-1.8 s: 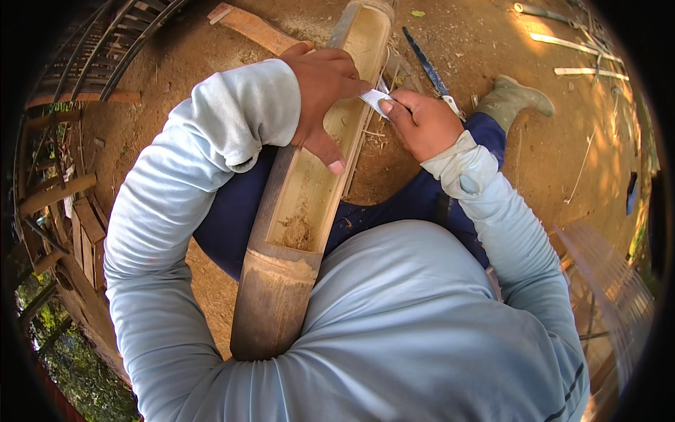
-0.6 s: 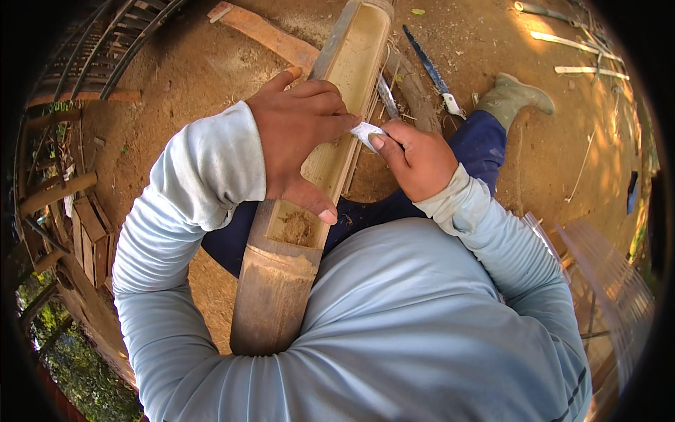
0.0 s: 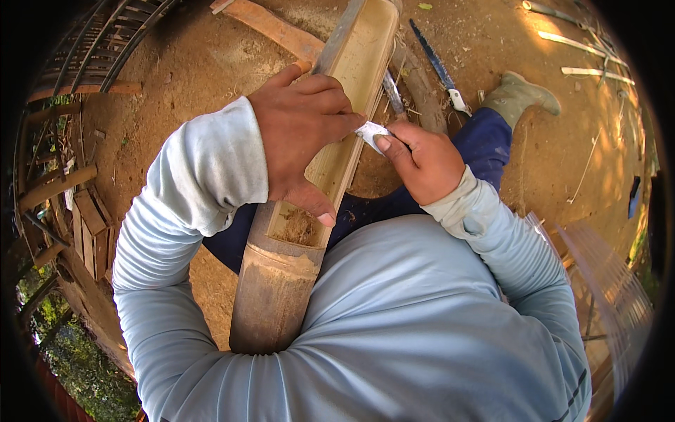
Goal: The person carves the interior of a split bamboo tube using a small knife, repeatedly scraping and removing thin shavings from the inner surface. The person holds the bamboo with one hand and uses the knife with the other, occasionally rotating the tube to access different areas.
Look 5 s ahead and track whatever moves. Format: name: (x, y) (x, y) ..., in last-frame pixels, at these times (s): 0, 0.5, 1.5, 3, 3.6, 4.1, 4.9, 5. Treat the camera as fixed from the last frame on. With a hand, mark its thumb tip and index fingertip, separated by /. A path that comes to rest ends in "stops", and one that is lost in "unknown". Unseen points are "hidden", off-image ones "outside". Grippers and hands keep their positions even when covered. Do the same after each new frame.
split bamboo tube: (327, 169) (318, 195) (319, 155) (325, 183) (338, 168) (337, 174) (330, 146) (340, 134)
small carving knife: (376, 136) (363, 178) (391, 68) (372, 162) (358, 214) (357, 226) (373, 189) (393, 172)
left hand: (312, 216)/(356, 114) (316, 256)/(344, 144) (363, 135)/(385, 40) (325, 259)/(348, 136) (297, 314)/(329, 195) (301, 306)/(322, 217) (316, 255)/(344, 186) (315, 252)/(348, 195)
right hand: (381, 141)/(390, 148) (373, 179)/(380, 185) (391, 69)/(399, 82) (377, 168)/(384, 174) (366, 218)/(381, 217) (366, 232)/(379, 226) (380, 191)/(390, 197) (397, 176)/(404, 190)

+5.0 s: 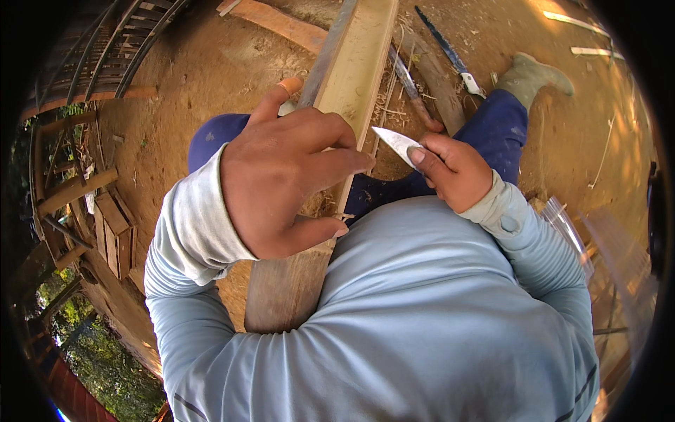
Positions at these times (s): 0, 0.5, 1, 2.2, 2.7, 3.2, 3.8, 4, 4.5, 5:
split bamboo tube: (348, 111) (330, 146) (322, 152) (321, 163) (339, 159) (326, 179) (343, 143) (339, 139) (337, 145) (331, 145)
small carving knife: (407, 150) (417, 121) (389, 86) (387, 100) (375, 145) (368, 164) (363, 188) (361, 193) (355, 213) (396, 173)
left hand: (330, 228)/(360, 169) (299, 104)/(303, 94) (345, 92)/(396, 46) (328, 105)/(378, 77) (311, 142)/(359, 122) (299, 160)/(351, 145) (296, 177)/(339, 181) (294, 183)/(339, 184) (293, 192)/(341, 196) (288, 216)/(318, 192)
right hand: (411, 153)/(420, 169) (417, 129)/(412, 140) (390, 90)/(395, 99) (390, 104)/(392, 112) (379, 146)/(384, 151) (373, 171)/(385, 176) (368, 196)/(381, 195) (367, 200)/(381, 198) (366, 217)/(379, 210) (377, 217)/(380, 179)

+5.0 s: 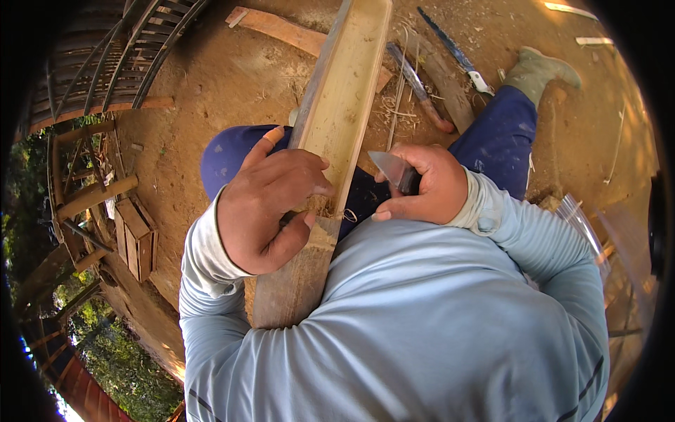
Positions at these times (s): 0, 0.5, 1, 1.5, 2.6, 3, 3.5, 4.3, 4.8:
split bamboo tube: (332, 148) (329, 143) (329, 144) (349, 117) (332, 137) (334, 133) (332, 128) (330, 137) (333, 137)
small carving knife: (397, 172) (402, 134) (400, 113) (408, 115) (410, 68) (394, 12) (387, 2) (390, 35) (386, 20)
left hand: (293, 215)/(320, 192) (295, 221)/(296, 215) (305, 222)/(291, 215) (339, 237)/(350, 163) (330, 284)/(333, 215) (325, 275)/(334, 215) (324, 271)/(329, 220) (327, 270)/(323, 220) (326, 269)/(322, 220)
right hand: (379, 215)/(383, 179) (378, 170)/(384, 159) (389, 132)/(389, 118) (394, 138)/(395, 122) (410, 71)/(410, 74) (396, 8)/(409, 22) outside/(408, 12) (389, 33)/(414, 47) (383, 18)/(407, 32)

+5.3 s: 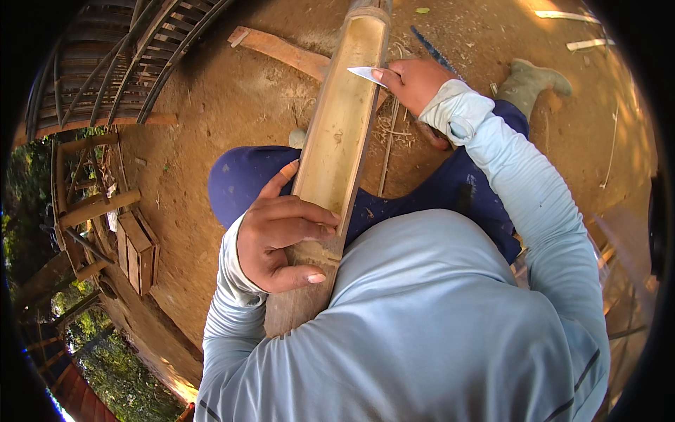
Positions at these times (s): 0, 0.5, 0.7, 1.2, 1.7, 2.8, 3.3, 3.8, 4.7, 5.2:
small carving knife: (372, 75) (375, 76) (385, 48) (397, 55) (397, 63) (375, 78) (371, 108) (377, 125) (383, 116) (375, 127)
left hand: (323, 283)/(321, 236) (322, 276)/(323, 234) (321, 280)/(321, 233) (322, 283)/(322, 234) (322, 284)/(322, 235) (322, 282)/(321, 234) (321, 282)/(321, 233) (319, 281)/(317, 232) (313, 288)/(308, 226) (307, 296)/(297, 216)
right hand: (373, 73)/(400, 86) (376, 76)/(398, 88) (383, 46)/(406, 60) (395, 53)/(416, 65) (395, 60)/(418, 72) (376, 78)/(402, 89) (375, 104)/(401, 112) (380, 123)/(404, 128) (386, 120)/(407, 129) (380, 139)/(398, 148)

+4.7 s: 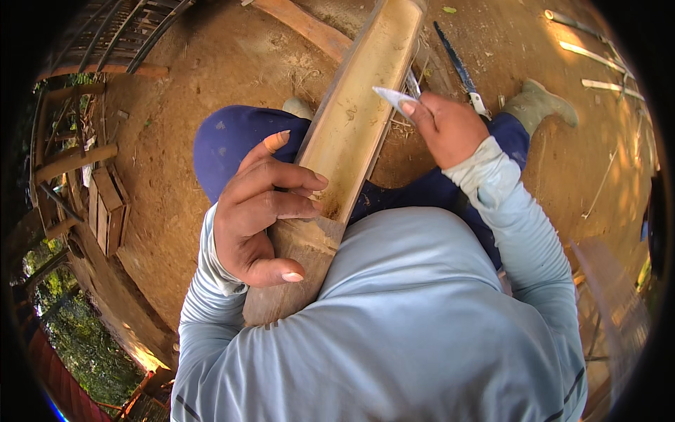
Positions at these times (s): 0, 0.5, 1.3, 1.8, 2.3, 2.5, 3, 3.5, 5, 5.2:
split bamboo tube: (337, 156) (341, 156) (336, 159) (334, 162) (330, 163) (332, 156) (328, 163) (329, 163) (326, 173) (324, 165)
small carving knife: (401, 102) (391, 112) (371, 181) (388, 136) (370, 155) (367, 177) (368, 168) (375, 152) (379, 149) (371, 152)
left hand: (309, 281)/(307, 208) (302, 290)/(298, 195) (279, 297)/(272, 190) (247, 298)/(251, 191) (244, 299)/(245, 192) (243, 299)/(244, 192) (241, 298)/(241, 194) (239, 298)/(240, 193) (229, 311)/(236, 208) (227, 304)/(234, 200)
right hand: (405, 107)/(422, 121) (396, 126)/(410, 138) (379, 177)/(400, 183) (392, 151)/(410, 164) (377, 166)/(397, 178) (375, 173)/(393, 181) (375, 171)/(396, 177) (383, 163)/(404, 171) (376, 189)/(398, 196) (374, 166)/(395, 176)

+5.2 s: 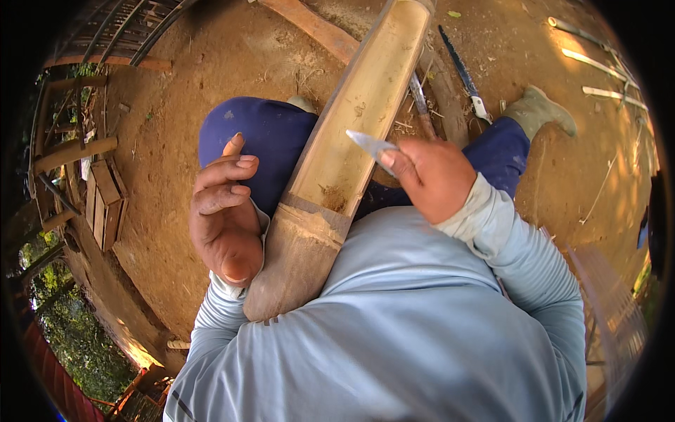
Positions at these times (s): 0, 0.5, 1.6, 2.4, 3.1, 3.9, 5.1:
small carving knife: (379, 150) (371, 171) (377, 178) (376, 185) (365, 198) (373, 166) (424, 127)
left hand: (231, 296)/(243, 189) (228, 299)/(241, 192) (202, 290)/(221, 197) (201, 291)/(222, 197) (196, 289)/(220, 199) (197, 293)/(219, 203) (222, 279)/(237, 195)
right hand: (382, 164)/(400, 174) (380, 176)/(398, 183) (383, 181)/(406, 193) (383, 183)/(405, 195) (371, 199)/(397, 204) (375, 180)/(398, 191) (415, 146)/(412, 146)

